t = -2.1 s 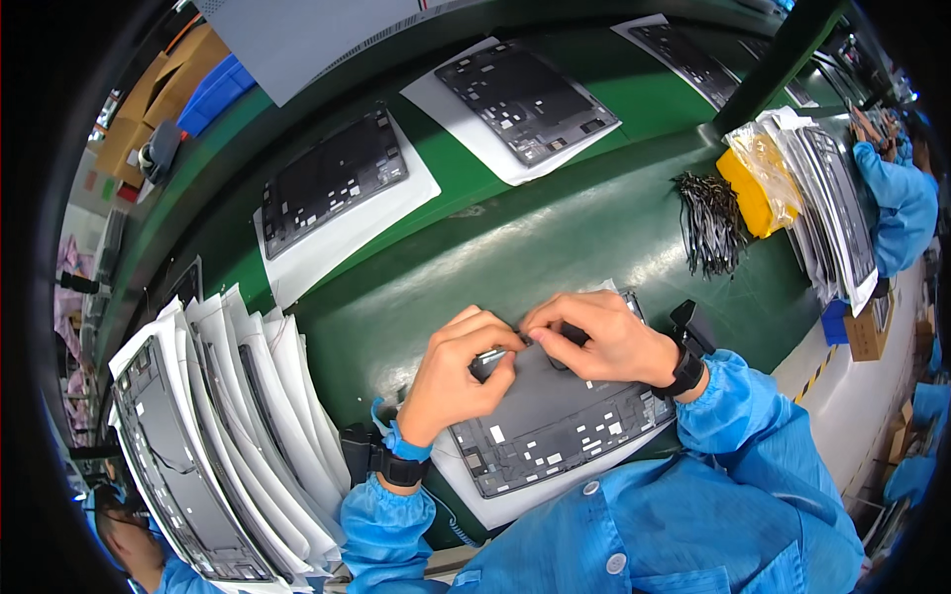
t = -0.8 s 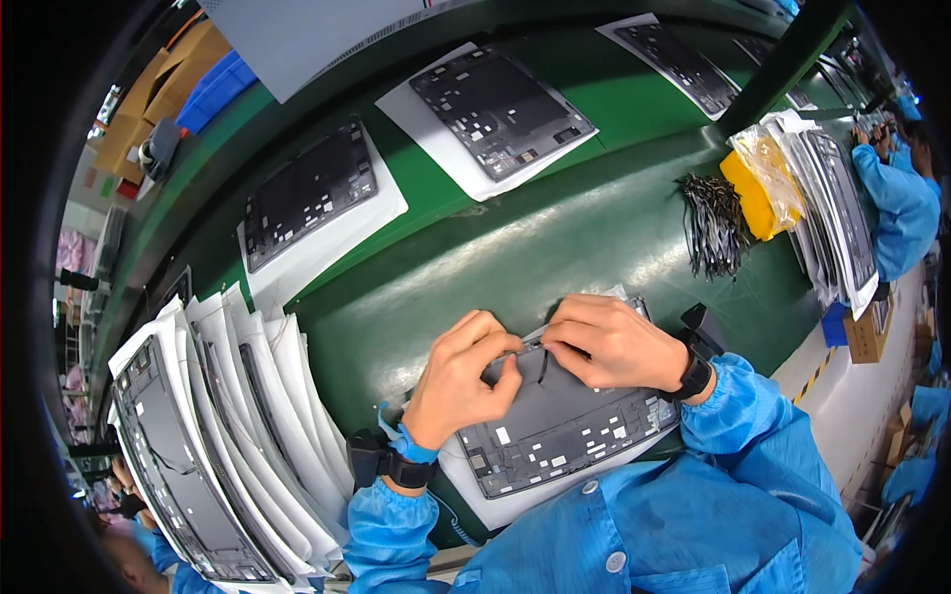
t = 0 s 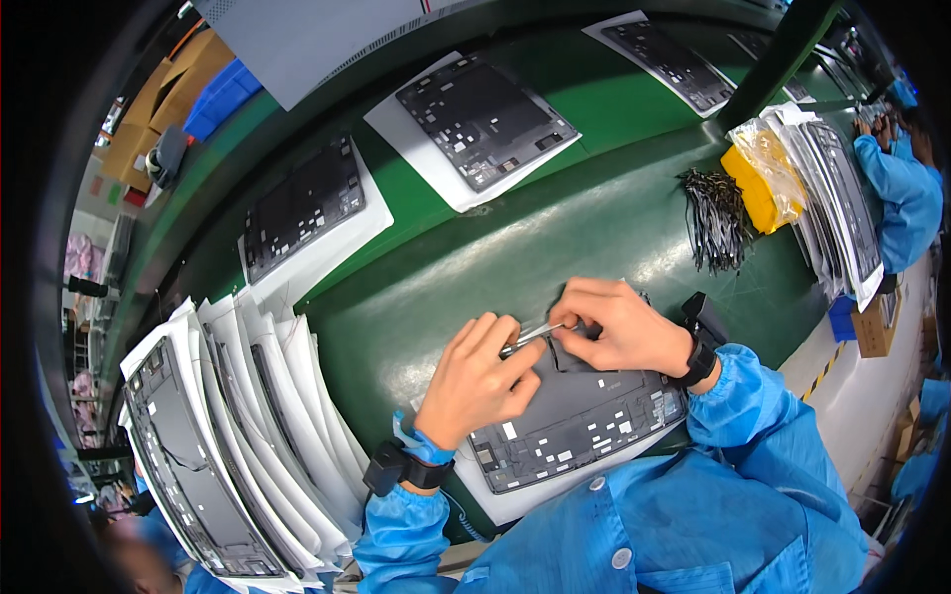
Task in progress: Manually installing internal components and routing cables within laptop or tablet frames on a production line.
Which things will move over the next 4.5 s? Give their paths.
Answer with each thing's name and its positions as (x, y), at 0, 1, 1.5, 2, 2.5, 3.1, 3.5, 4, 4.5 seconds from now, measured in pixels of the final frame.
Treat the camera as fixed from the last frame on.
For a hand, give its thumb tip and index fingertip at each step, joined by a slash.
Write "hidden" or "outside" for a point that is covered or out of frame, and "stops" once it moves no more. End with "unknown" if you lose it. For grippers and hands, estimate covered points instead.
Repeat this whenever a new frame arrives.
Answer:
dark tablet frame on white sheet: (571, 413) (571, 413) (554, 393) (575, 339) (604, 95) (409, 158) stops
dark tablet frame on white sheet: (484, 122) (484, 122) (484, 122) (484, 122) (431, 135) (535, 366) (574, 381) stops
thin black flex cable: (556, 356) (597, 342) (660, 318) (660, 318) hidden hidden hidden hidden hidden
metal tweezers: (529, 337) (544, 322) hidden hidden hidden hidden hidden hidden hidden
left hand: (522, 365)/(539, 343) (543, 345)/(536, 343) (489, 391)/(474, 363) (407, 258)/(398, 273) (396, 197)/(379, 218) (566, 441)/(534, 396) (615, 485)/(630, 458) (469, 323)/(469, 321) (466, 374)/(466, 360)
right hand: (564, 336)/(568, 328) (563, 333)/(577, 324) (650, 332)/(654, 319) (662, 254)/(660, 264) (639, 60)/(637, 73) (514, 52)/(534, 52) (721, 167)/(715, 170) (675, 174)/(673, 160) (758, 143)/(747, 133)

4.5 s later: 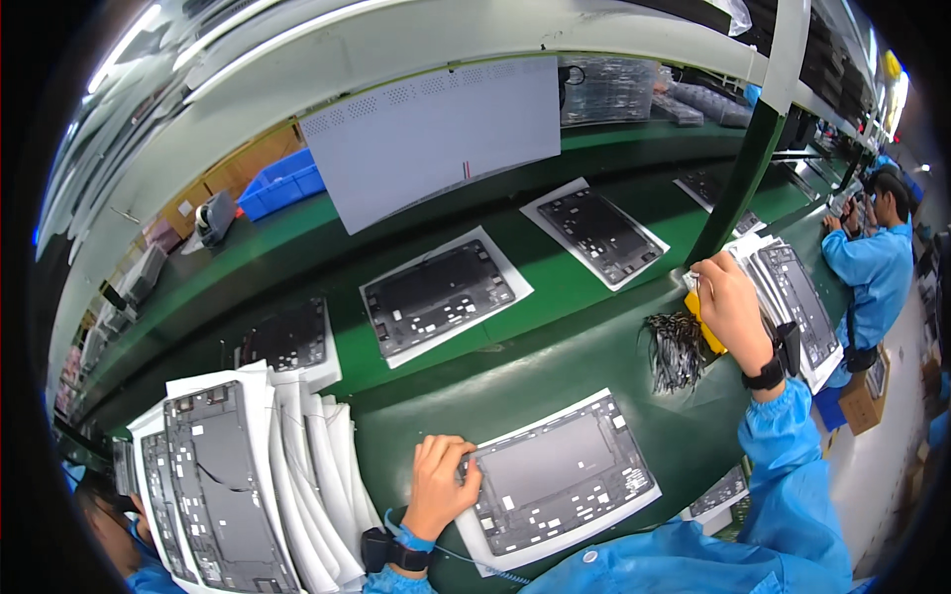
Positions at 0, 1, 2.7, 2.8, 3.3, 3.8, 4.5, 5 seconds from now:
thin black flex cable: (692, 297) (542, 459) (546, 468) stops
left hand: (470, 463)/(471, 452) (534, 439)/(535, 431) (523, 438)/(522, 433) (526, 441)/(528, 432) (523, 447)/(535, 433) (536, 437)/(532, 432) (509, 446)/(508, 436) (486, 439)/(490, 432)
right hand: (704, 280)/(696, 273) (548, 435)/(543, 430) (550, 433)/(554, 427) (549, 430)/(552, 419) (556, 432)/(557, 428) (556, 427)/(567, 425) (612, 405)/(612, 401) (621, 408)/(629, 416)

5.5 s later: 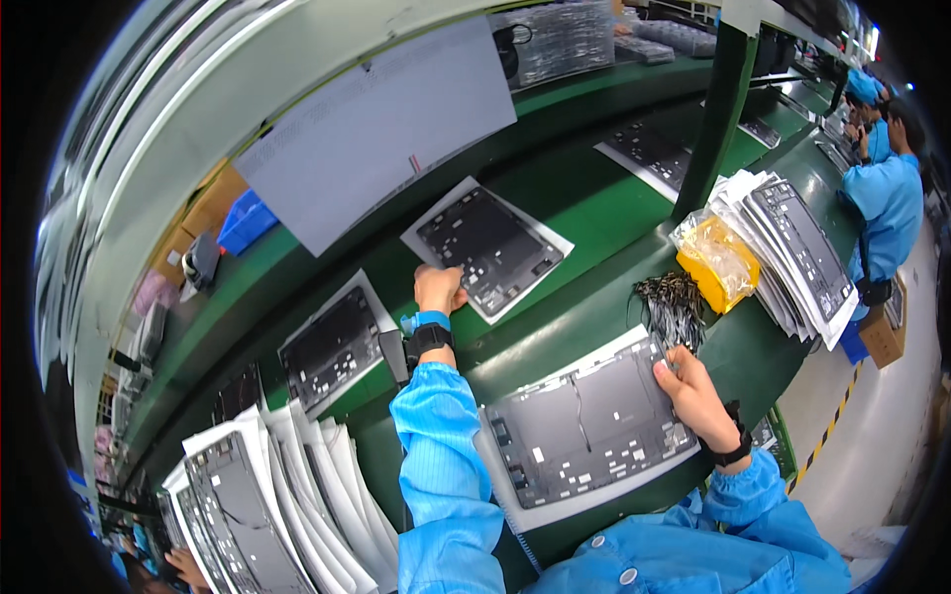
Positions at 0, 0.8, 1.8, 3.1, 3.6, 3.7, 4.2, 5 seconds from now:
dark tablet frame on white sheet: (591, 426) (523, 254) (349, 322) stops
dark tablet frame on white sheet: (487, 248) (404, 297) (562, 461) (560, 455) (559, 465) stops
thin black flex cable: hidden hidden hidden (667, 296) (549, 408) (534, 422) (524, 431) (530, 435)
left hand: (454, 263)/(453, 280) (388, 352)/(379, 330) (578, 515)/(591, 508) (485, 422)/(490, 418) (535, 424)/(540, 412) (531, 424)/(543, 415) (515, 425)/(525, 428) (503, 426)/(500, 419)
right hand: (653, 365)/(657, 370) (530, 215)/(537, 226) (648, 271)/(642, 265) (676, 281)/(676, 275) (565, 390)/(563, 385) (548, 422)/(544, 414) (545, 427)/(532, 420) (538, 424)/(539, 419)

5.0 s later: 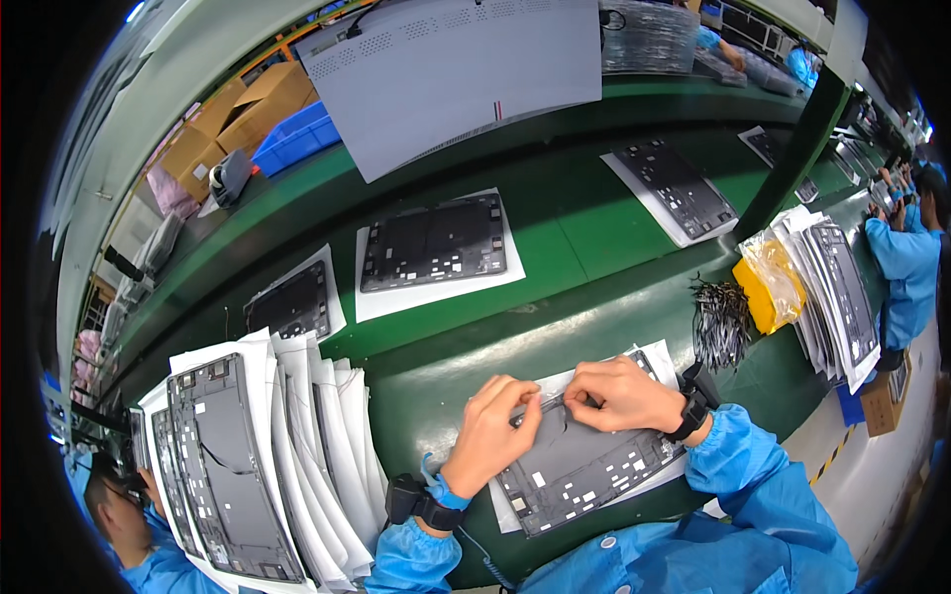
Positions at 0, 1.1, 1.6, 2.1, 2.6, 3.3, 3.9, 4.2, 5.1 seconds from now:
dark tablet frame on white sheet: (587, 450) (587, 450) (587, 450) (587, 450) (587, 450) (587, 450) (588, 435) (553, 341) (463, 256)
dark tablet frame on white sheet: (672, 187) (672, 187) (672, 187) (672, 187) (672, 187) (672, 187) (672, 187) (672, 187) (588, 215)
metal tweezers: (522, 414) (544, 404) (547, 405) (550, 407) (542, 408) (548, 408) hidden hidden hidden
left hand: (540, 401)/(537, 392) (543, 424)/(559, 400) (557, 404)/(549, 401) (557, 408)/(551, 406) (557, 404)/(548, 402) (559, 405)/(550, 403) (539, 403)/(557, 388) (495, 373)/(495, 367) (483, 379)/(486, 372)
right hand: (574, 405)/(577, 400) (578, 396)/(578, 389) (573, 394)/(582, 389) (576, 397)/(583, 392) (578, 396)/(584, 392) (578, 394)/(584, 390) (668, 392)/(677, 387) (612, 264)/(623, 281) (629, 216)/(642, 213)

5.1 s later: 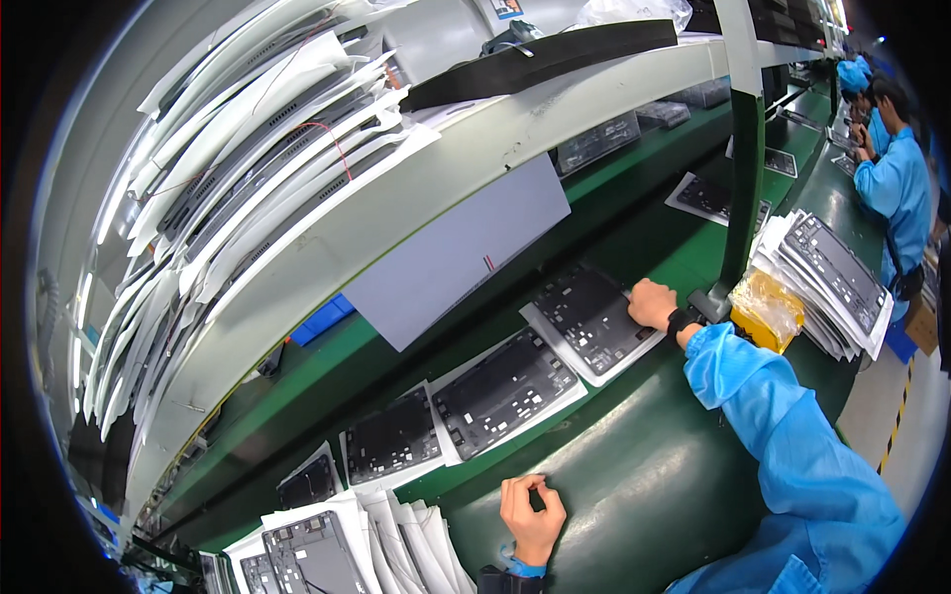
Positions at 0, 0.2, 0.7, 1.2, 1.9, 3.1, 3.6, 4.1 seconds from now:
dark tablet frame on white sheet: (594, 316) (588, 317) (578, 323) (613, 385) (641, 511) (660, 524) stops
left hand: (539, 486)/(540, 480) (540, 484)/(539, 479) (544, 472)/(542, 464) (538, 461)/(565, 447) (597, 579)/(591, 565) (577, 482)/(573, 468) (618, 501)/(619, 490) (617, 502)/(622, 489)
right hand: (629, 304)/(640, 295) (625, 307)/(634, 293) (613, 304)/(624, 299) (649, 350)/(646, 371) (698, 335)/(697, 330) (639, 489)/(636, 487) (644, 486)/(644, 483) (643, 482)/(651, 476)

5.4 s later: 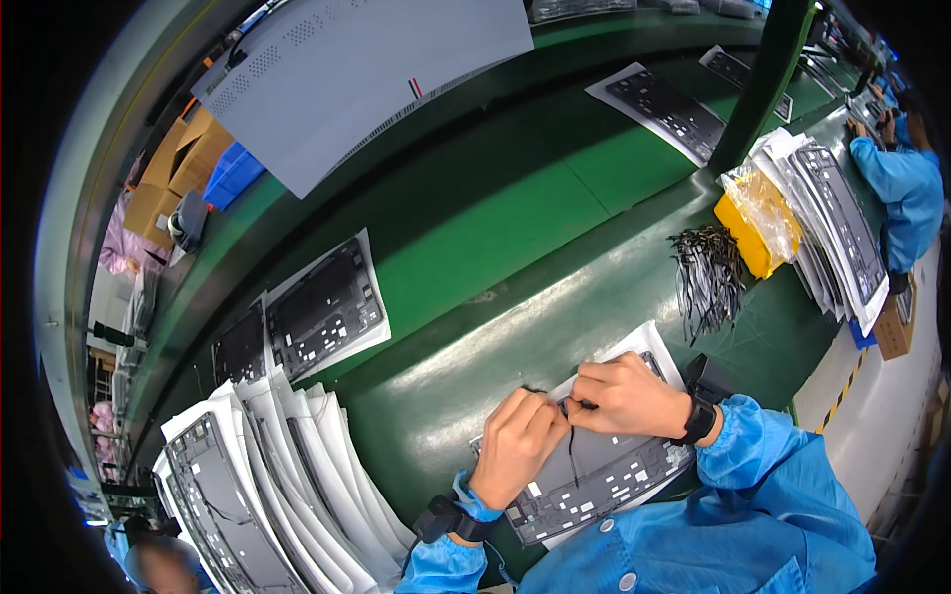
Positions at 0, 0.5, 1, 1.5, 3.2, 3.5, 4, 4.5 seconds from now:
dark tablet frame on white sheet: (664, 113) (664, 113) (664, 113) (664, 113) (596, 152) (557, 292) (558, 442) (565, 449)
thin black flex cable: hidden hidden hidden hidden hidden hidden (678, 267) (656, 282)
left hand: (557, 416)/(551, 418) (554, 412)/(547, 407) (534, 420)/(525, 418) (549, 427)/(537, 424) (542, 160)/(541, 171) (515, 353)/(499, 330) (582, 511)/(569, 481) (520, 405)/(518, 388)
right hand: (575, 403)/(593, 400) (574, 397)/(580, 391) (657, 409)/(655, 395) (649, 411)/(648, 400) (729, 380)/(732, 377) (686, 268)/(680, 254) (695, 252)/(697, 247) (705, 258)/(693, 244)

